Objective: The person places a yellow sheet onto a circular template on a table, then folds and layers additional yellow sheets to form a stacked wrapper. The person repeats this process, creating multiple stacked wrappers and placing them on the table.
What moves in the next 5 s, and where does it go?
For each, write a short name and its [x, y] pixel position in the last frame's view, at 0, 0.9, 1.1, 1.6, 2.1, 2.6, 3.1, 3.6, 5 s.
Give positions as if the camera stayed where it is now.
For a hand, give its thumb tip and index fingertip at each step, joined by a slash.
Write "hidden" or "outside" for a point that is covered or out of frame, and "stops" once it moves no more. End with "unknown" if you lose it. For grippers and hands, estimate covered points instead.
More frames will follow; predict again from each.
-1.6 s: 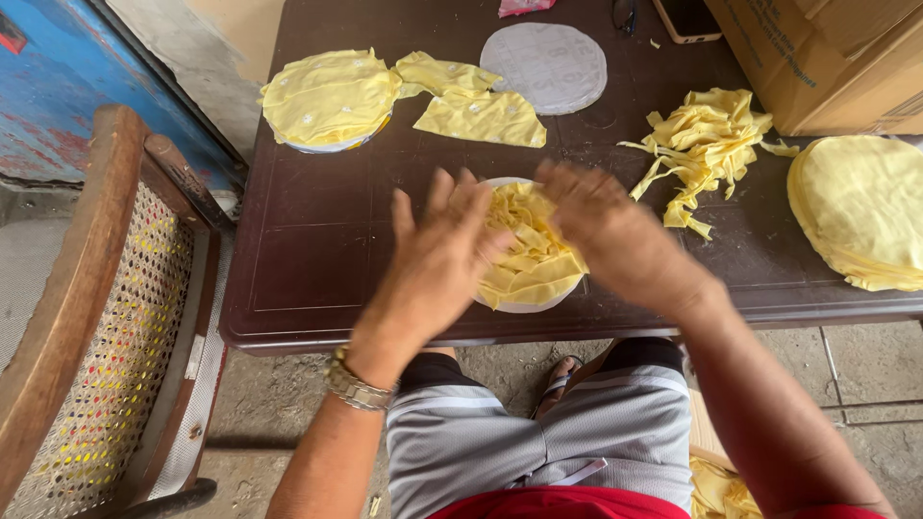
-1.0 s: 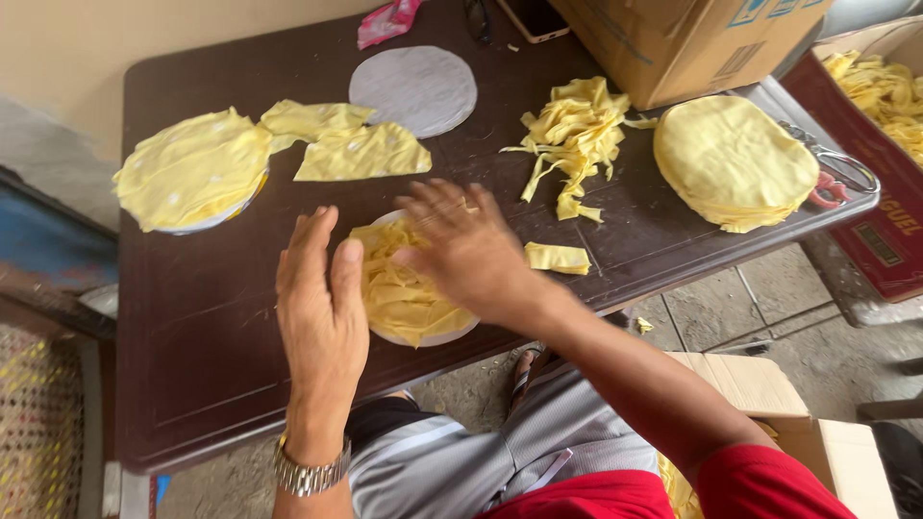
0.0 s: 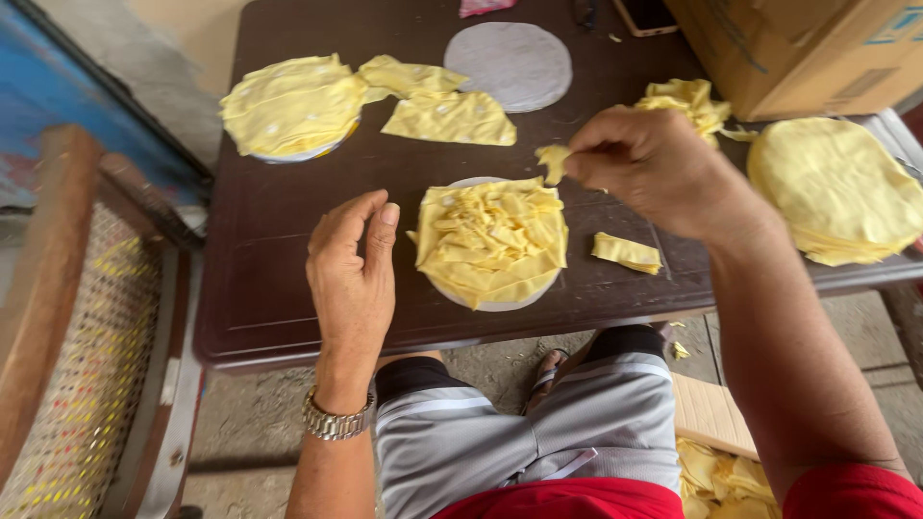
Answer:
thin yellow wrapper strip: [627, 164] [627, 164] [614, 179] [593, 202] [567, 221] [553, 218] [506, 238] hidden hidden
left hand: [394, 207]/[384, 195] [394, 228]/[381, 218] [396, 227]/[383, 216] [398, 229]/[386, 220] [400, 232]/[385, 222] [399, 233]/[387, 223] [398, 235]/[386, 224] [483, 272]/[470, 261] [540, 254]/[537, 243]
right hand: [572, 167]/[573, 168] [534, 189]/[530, 187] [626, 181]/[611, 166] [597, 164]/[589, 169] [576, 201]/[566, 198] [578, 206]/[579, 201] [515, 238]/[521, 240] [578, 230]/[564, 216] [730, 106]/[722, 97]

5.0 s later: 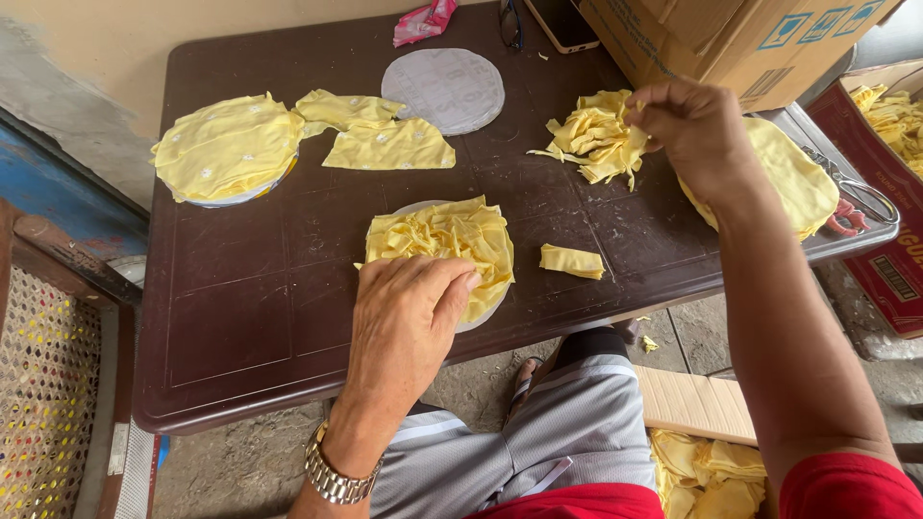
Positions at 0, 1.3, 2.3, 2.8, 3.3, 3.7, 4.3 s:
short yellow wrapper strip: [633, 144] [461, 216] hidden hidden hidden hidden hidden
layered yellow wrapper strip: hidden hidden [603, 135] [501, 268] [448, 329] [364, 338] [401, 326]
left hand: [471, 279]/[467, 268] [419, 267]/[411, 260] [462, 271]/[460, 259] [487, 249]/[490, 247] [447, 344]/[445, 324] [359, 342]/[359, 329] [390, 327]/[397, 311]
right hand: [637, 114]/[629, 107] [463, 212]/[461, 204] [600, 119]/[602, 110] [503, 246]/[504, 237] [478, 323]/[466, 319] [433, 268]/[426, 266] [417, 322]/[413, 314]

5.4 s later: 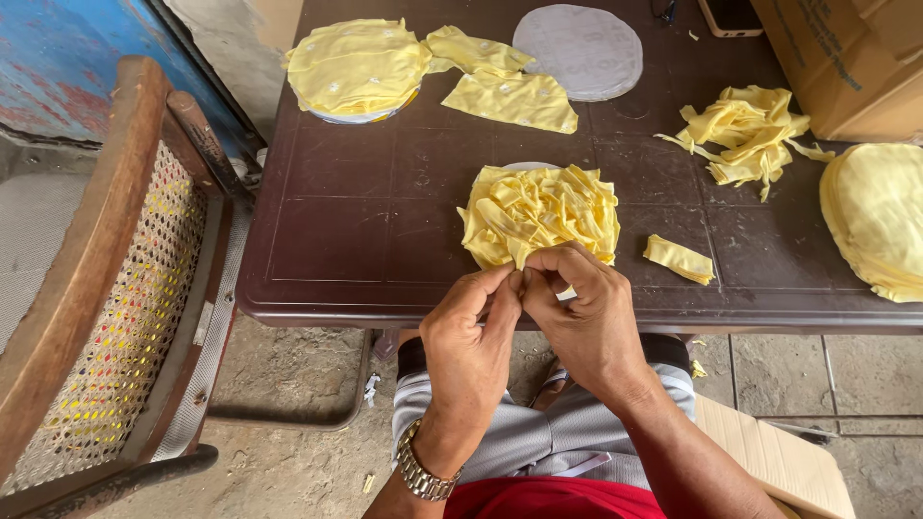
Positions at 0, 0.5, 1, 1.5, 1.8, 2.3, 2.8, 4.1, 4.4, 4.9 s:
layered yellow wrapper strip: [519, 262] [518, 290] [501, 283] [543, 268] [534, 281] [499, 274] [558, 274] [546, 190] hidden hidden
left hand: [516, 282]/[511, 260] [502, 291]/[515, 288] [488, 279]/[501, 284] [540, 283]/[540, 276] [518, 273]/[534, 277] [486, 274]/[502, 275] [560, 290]/[560, 289] [546, 180]/[537, 179] [566, 123]/[557, 117] [602, 9]/[582, 26]
right hand: [527, 276]/[528, 268] [551, 295]/[538, 291] [593, 208]/[587, 214] [548, 287]/[555, 277] [579, 271]/[563, 272] [563, 276]/[559, 260] [570, 296]/[568, 284] [624, 235]/[624, 223] [627, 249]/[623, 229] [716, 205]/[716, 191]

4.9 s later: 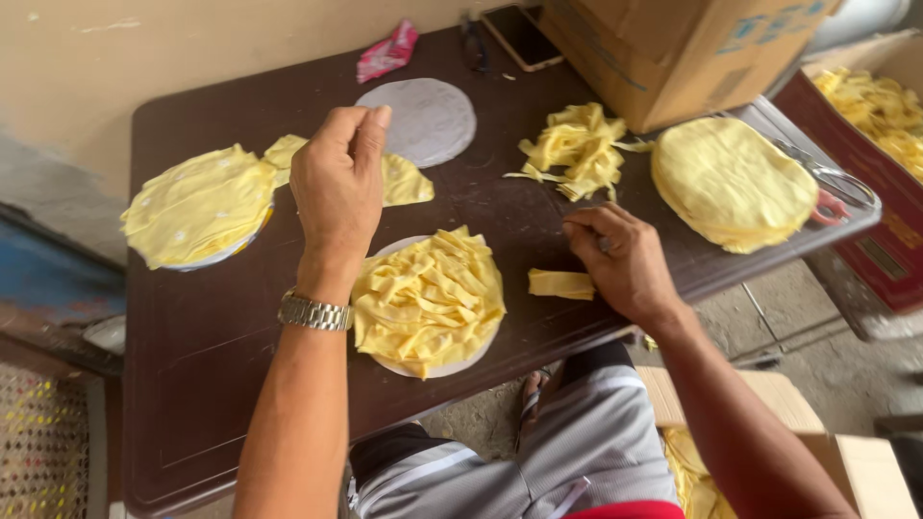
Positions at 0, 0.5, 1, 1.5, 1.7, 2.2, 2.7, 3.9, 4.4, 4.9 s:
half-round yellow wrapper sheet: [401, 182] [401, 182] [370, 191] [375, 175] [379, 170] [387, 168] [389, 165] [402, 127] [380, 187] [376, 192]
wrinkled yellow wrapper sheet stack: hidden hidden [367, 195] [388, 192] [390, 191] [397, 187] [403, 186] hidden hidden hidden
left hand: [383, 108]/[376, 122] [249, 131]/[267, 144] [337, 206]/[319, 210] [368, 166]/[348, 144] [371, 166]/[361, 143] [380, 164]/[360, 134] [371, 162]/[358, 137] [413, 168]/[382, 127] [364, 135]/[378, 144] [350, 166]/[357, 169]
right hand: [568, 229]/[564, 216] [402, 166]/[398, 162] [409, 188]/[405, 183] [383, 168]/[381, 161] [390, 169]/[388, 157] [396, 158]/[400, 155] [395, 150]/[395, 157] [414, 119]/[400, 114] [390, 147]/[365, 85] [407, 150]/[388, 148]

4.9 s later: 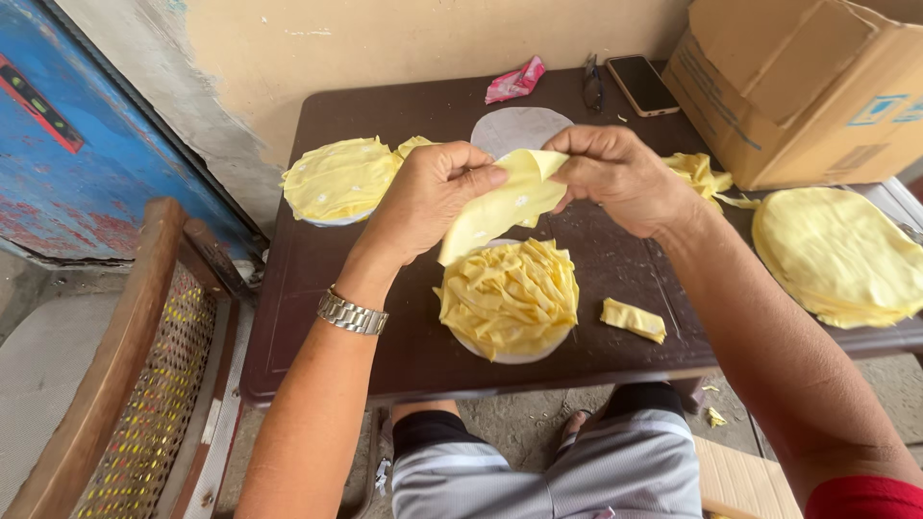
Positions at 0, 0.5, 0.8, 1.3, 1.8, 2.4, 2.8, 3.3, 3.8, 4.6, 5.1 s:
half-round yellow wrapper sheet: [505, 202] [520, 281] [533, 279] [529, 334] [516, 329] stops
yellow wrapper sheet piece: [496, 213] [496, 213] [496, 213] [496, 213] [496, 213] [496, 213] [496, 213] [496, 213] [444, 187] [485, 205] [514, 164]
left hand: [506, 174]/[506, 178] [555, 271]/[545, 271] [511, 295]/[498, 281] [475, 334]/[474, 335] [469, 315]/[458, 313] [559, 380]/[505, 285] [550, 395]/[491, 292] [426, 148]/[422, 158] [415, 170]/[417, 185] [464, 185]/[471, 194] [443, 184]/[435, 187]
right hand: [550, 171]/[532, 166] [557, 264]/[548, 264] [586, 267]/[576, 265] [583, 320]/[578, 320] [567, 307]/[566, 302] [537, 358]/[538, 286] [530, 358]/[526, 293] [489, 215]/[487, 208] [465, 194]/[466, 191] [476, 179]/[478, 189] [534, 124]/[529, 136]

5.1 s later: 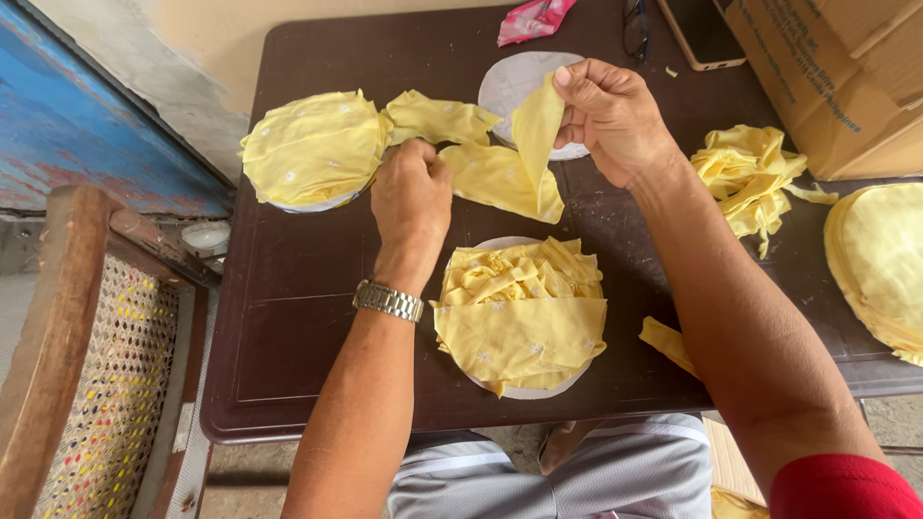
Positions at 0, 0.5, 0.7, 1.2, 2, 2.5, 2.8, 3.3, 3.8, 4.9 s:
yellow wrapper sheet piece: [537, 133] [503, 157] [508, 157] [500, 132] [541, 246] [536, 284] [538, 291] stops
left hand: [442, 151]/[433, 154] [499, 130]/[503, 139] [492, 129]/[501, 126] [440, 102]/[452, 112] [482, 231]/[476, 220] [478, 283]/[470, 280] [478, 299]/[467, 289] [532, 328]/[490, 273] [584, 402]/[504, 274] [491, 154]/[473, 143]
right hand: [565, 74]/[557, 91] [526, 103]/[506, 107] [537, 99]/[516, 99] [533, 126]/[529, 117] [612, 216]/[602, 207] [606, 270]/[599, 260] [608, 286]/[603, 275] [608, 292]/[609, 260] [554, 356]/[551, 272] [607, 108]/[607, 95]

